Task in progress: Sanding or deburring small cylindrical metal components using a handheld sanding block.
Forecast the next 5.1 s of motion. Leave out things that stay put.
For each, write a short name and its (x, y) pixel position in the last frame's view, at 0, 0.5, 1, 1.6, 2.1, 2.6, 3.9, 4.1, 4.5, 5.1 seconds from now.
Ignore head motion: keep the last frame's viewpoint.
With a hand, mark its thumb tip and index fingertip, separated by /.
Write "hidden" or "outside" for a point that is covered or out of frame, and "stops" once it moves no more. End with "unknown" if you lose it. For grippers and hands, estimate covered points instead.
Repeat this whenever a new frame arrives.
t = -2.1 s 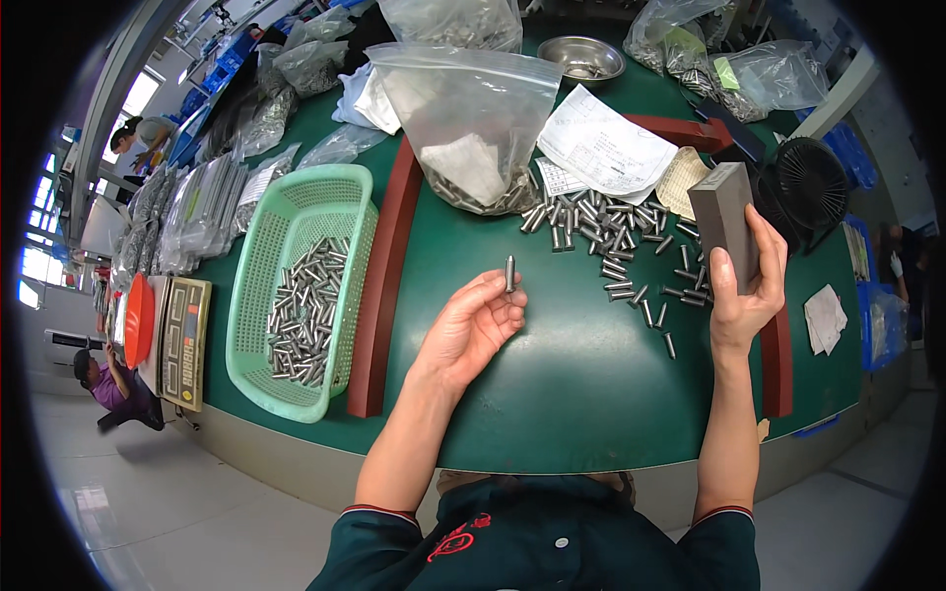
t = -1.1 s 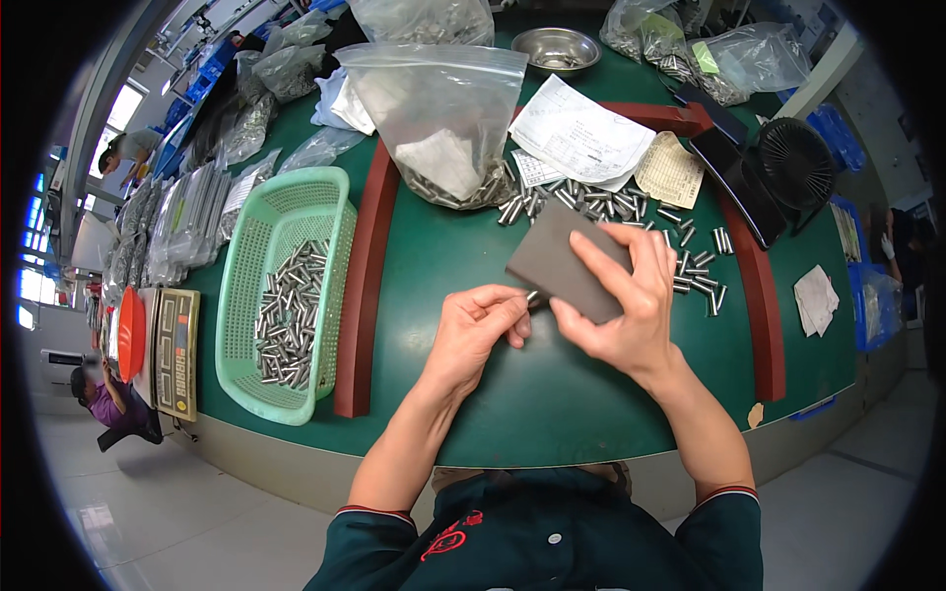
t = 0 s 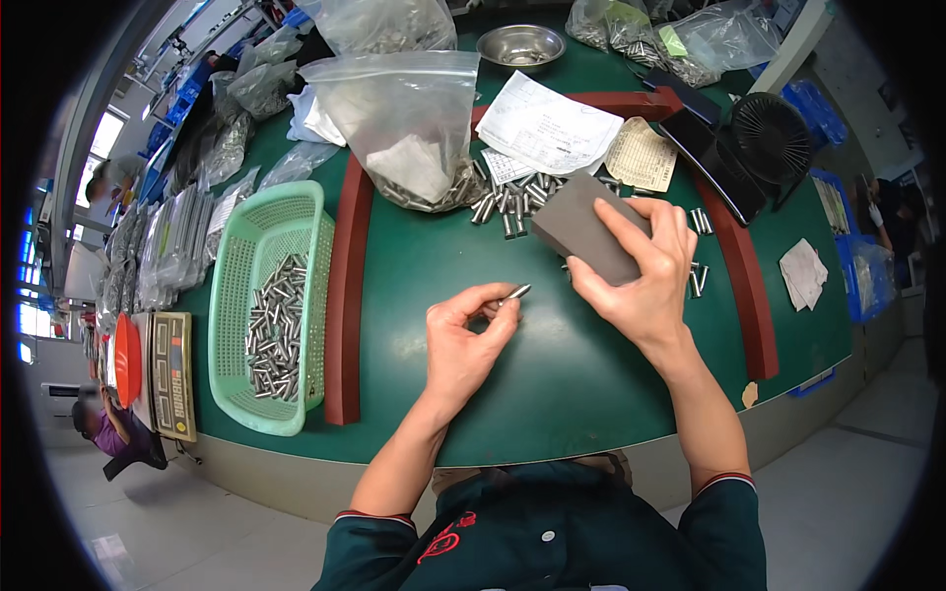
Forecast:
dark gray sanding block: (591, 230) (593, 240) (617, 223) (624, 220) (561, 271) (577, 243) (575, 249) (536, 280) (565, 240) (589, 229)
small steel pin: (516, 294) (513, 293) (508, 291) (505, 299) (488, 282) (488, 282) (489, 274) (498, 281) (513, 294) (501, 293)
left hand: (510, 305)/(514, 293) (501, 298)/(505, 288) (505, 304)/(501, 275) (489, 302)/(495, 267) (486, 291)/(469, 247) (489, 297)/(451, 246) (492, 295)/(486, 271) (499, 305)/(502, 285) (503, 315)/(512, 298) (485, 292)/(509, 289)
right hand: (578, 266)/(595, 209) (583, 290)/(585, 225) (611, 261)/(625, 200) (615, 259)/(632, 196) (557, 315)/(566, 247) (554, 296)/(569, 231) (565, 300)/(577, 230) (540, 315)/(547, 247) (547, 292)/(558, 225) (579, 261)/(595, 206)

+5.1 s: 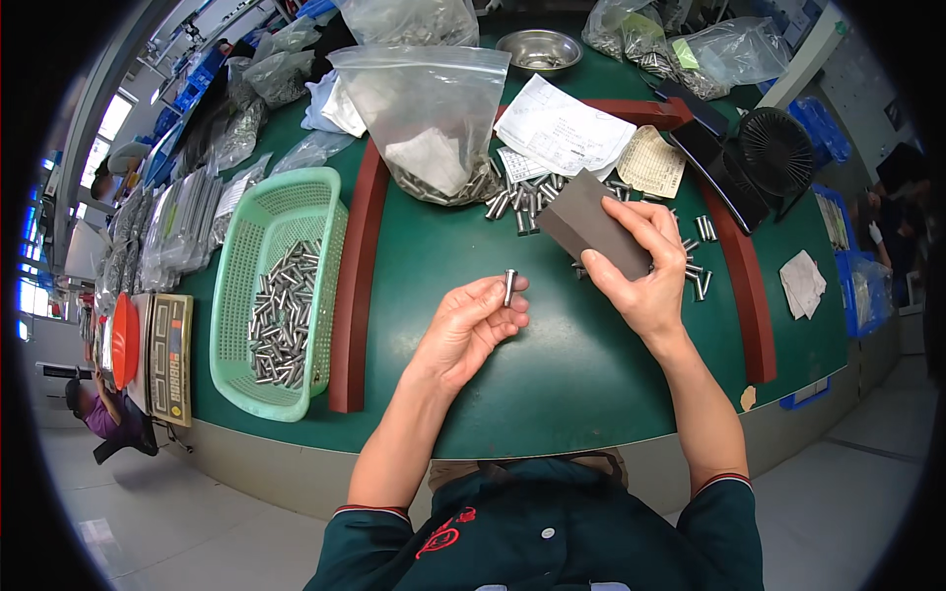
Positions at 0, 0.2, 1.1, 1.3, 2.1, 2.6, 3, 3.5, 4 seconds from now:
dark gray sanding block: (596, 228) (540, 292) (537, 287) (586, 230) (545, 278) (595, 236) (568, 271) (572, 240) (546, 264)
small steel pin: (508, 287) (511, 289) (525, 298) (528, 300) (509, 291) (497, 285) (500, 293) (503, 303) hidden
left hand: (494, 285)/(516, 283) (501, 295)/(513, 286) (515, 312)/(529, 308) (518, 304)/(528, 304) (507, 303)/(509, 280) (500, 296)/(494, 281) (501, 299)/(495, 275) (504, 309)/(503, 296) (509, 314)/(512, 300)
right hand: (586, 258)/(602, 206) (543, 328)/(541, 258) (544, 313)/(551, 242) (580, 275)/(595, 209) (551, 311)/(554, 243) (580, 278)/(597, 216) (562, 321)/(562, 250) (556, 301)/(567, 230) (544, 302)/(557, 235)

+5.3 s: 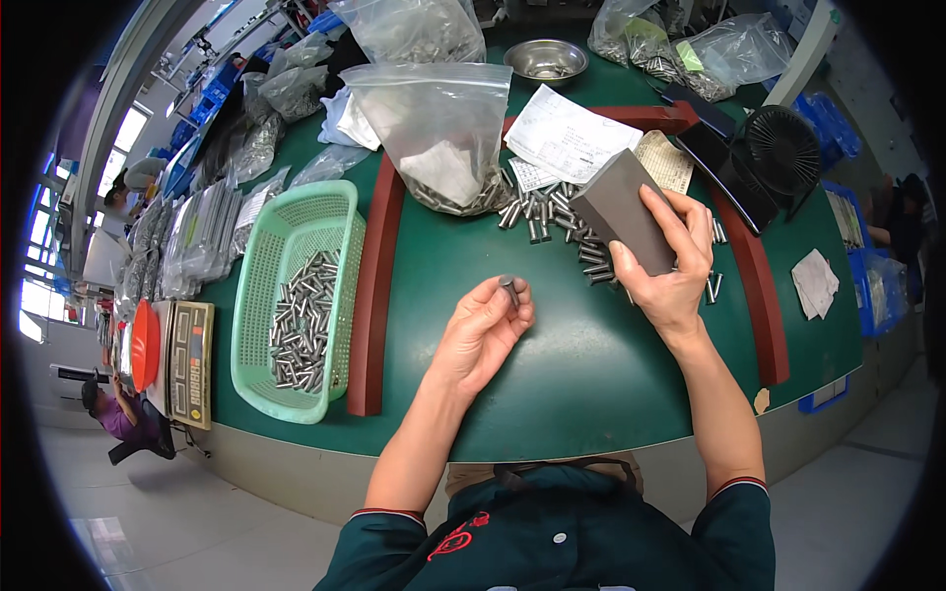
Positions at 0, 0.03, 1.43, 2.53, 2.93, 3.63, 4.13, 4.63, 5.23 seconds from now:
dark gray sanding block: (628, 216) (629, 214) (741, 180) (721, 180) (704, 189) (671, 201) (668, 202) (629, 220) (560, 279)
small steel pin: hidden hidden hidden hidden (546, 258) (488, 261) (493, 269) (496, 274) (496, 277)
left hand: (498, 293)/(515, 281) (495, 290)/(515, 279) (346, 273)/(353, 237) (634, 223)/(633, 213) (537, 275)/(533, 263) (477, 274)/(488, 261) (476, 274)/(493, 255) (492, 286)/(487, 257) (492, 283)/(495, 262)
right hand: (611, 250)/(635, 192) (613, 250)/(637, 192) (724, 192)/(757, 163) (714, 193)/(735, 166) (699, 210)/(716, 171) (660, 240)/(685, 182) (656, 240)/(681, 181) (622, 262)/(641, 199) (559, 328)/(559, 260)

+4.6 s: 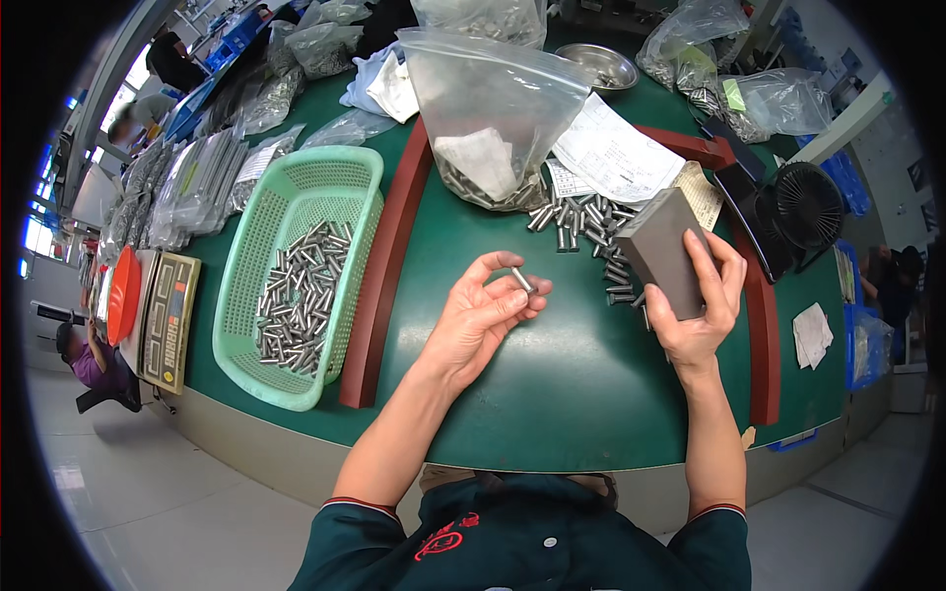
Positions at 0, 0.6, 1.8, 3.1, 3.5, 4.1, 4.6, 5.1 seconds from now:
dark gray sanding block: (665, 251) (591, 299) (583, 302) (594, 299) (525, 368) (558, 320) (628, 245) (635, 246)
small steel pin: (522, 281) (520, 283) (517, 283) hidden hidden hidden (546, 323) (530, 307)
left hand: (517, 294)/(514, 261) (517, 290)/(521, 267) (516, 290)/(515, 264) (517, 297)/(541, 287) (520, 339)/(533, 302) (522, 294)/(528, 275) (526, 316)/(538, 314) (514, 301)/(522, 301)
right hand: (649, 291)/(682, 234) (578, 347)/(596, 281) (569, 347)/(589, 283) (565, 337)/(609, 275) (524, 394)/(539, 336) (538, 367)/(568, 301) (590, 278)/(633, 225) (609, 283)/(654, 228)

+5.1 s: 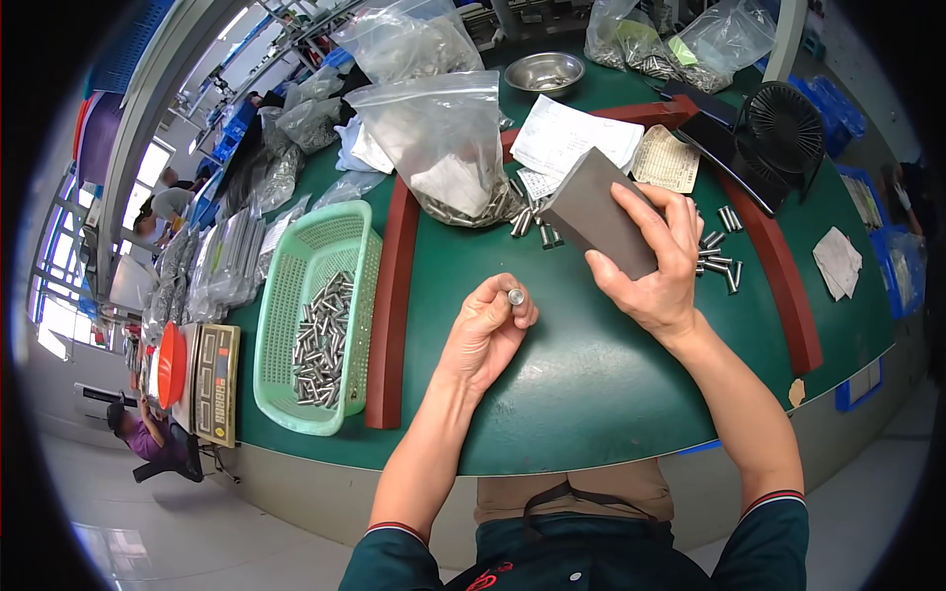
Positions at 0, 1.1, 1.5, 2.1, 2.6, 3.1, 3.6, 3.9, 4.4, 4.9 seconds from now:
dark gray sanding block: (602, 214) (614, 210) (613, 211) (613, 211) (614, 211) (631, 193) (704, 159) (717, 157) (706, 154) (696, 155)
left hand: (497, 295)/(509, 295) (488, 280)/(511, 262) (491, 279)/(512, 262) (477, 277)/(521, 273) (516, 288)/(539, 267) (535, 304)/(506, 282) (336, 327)/(309, 306) (473, 283)/(461, 269) (571, 225)/(567, 210) (569, 214)/(562, 209)
right hand: (590, 258)/(612, 190) (606, 250)/(624, 187) (606, 250)/(624, 188) (606, 251)/(624, 188) (608, 249)/(626, 187) (625, 229)/(649, 168) (686, 172)/(717, 140) (701, 165)/(730, 139) (689, 168)/(720, 136) (677, 174)/(709, 137)

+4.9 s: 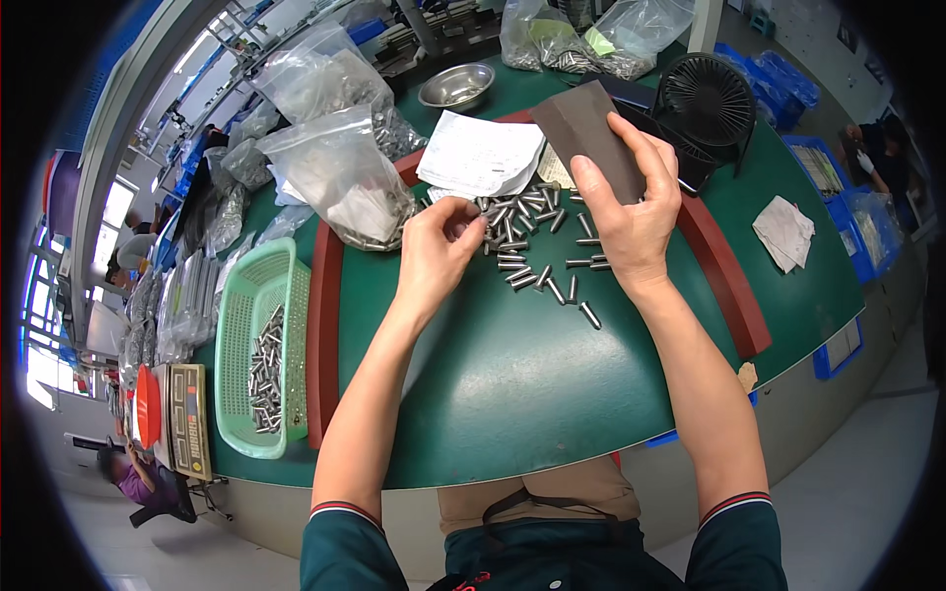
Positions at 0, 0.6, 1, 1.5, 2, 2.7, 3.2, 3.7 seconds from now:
dark gray sanding block: (590, 143) (556, 180) (493, 251) (469, 309) (483, 266) (465, 312) (522, 223) (531, 213)
small steel pin: hidden (420, 284) (426, 295) (429, 316) (445, 321) (442, 318) (441, 316) (423, 306)
left hand: (477, 225)/(470, 220) (401, 299)/(417, 284) (401, 305)/(419, 296) (412, 311)/(425, 309) (421, 320)/(432, 318) (421, 320)/(430, 317) (420, 319)/(430, 315) (400, 313)/(420, 305)
right hand: (569, 167)/(605, 122) (545, 208)/(566, 152) (509, 295)/(484, 229) (491, 348)/(448, 292) (502, 314)/(467, 253) (490, 350)/(445, 298) (530, 264)/(519, 191) (536, 251)/(533, 184)

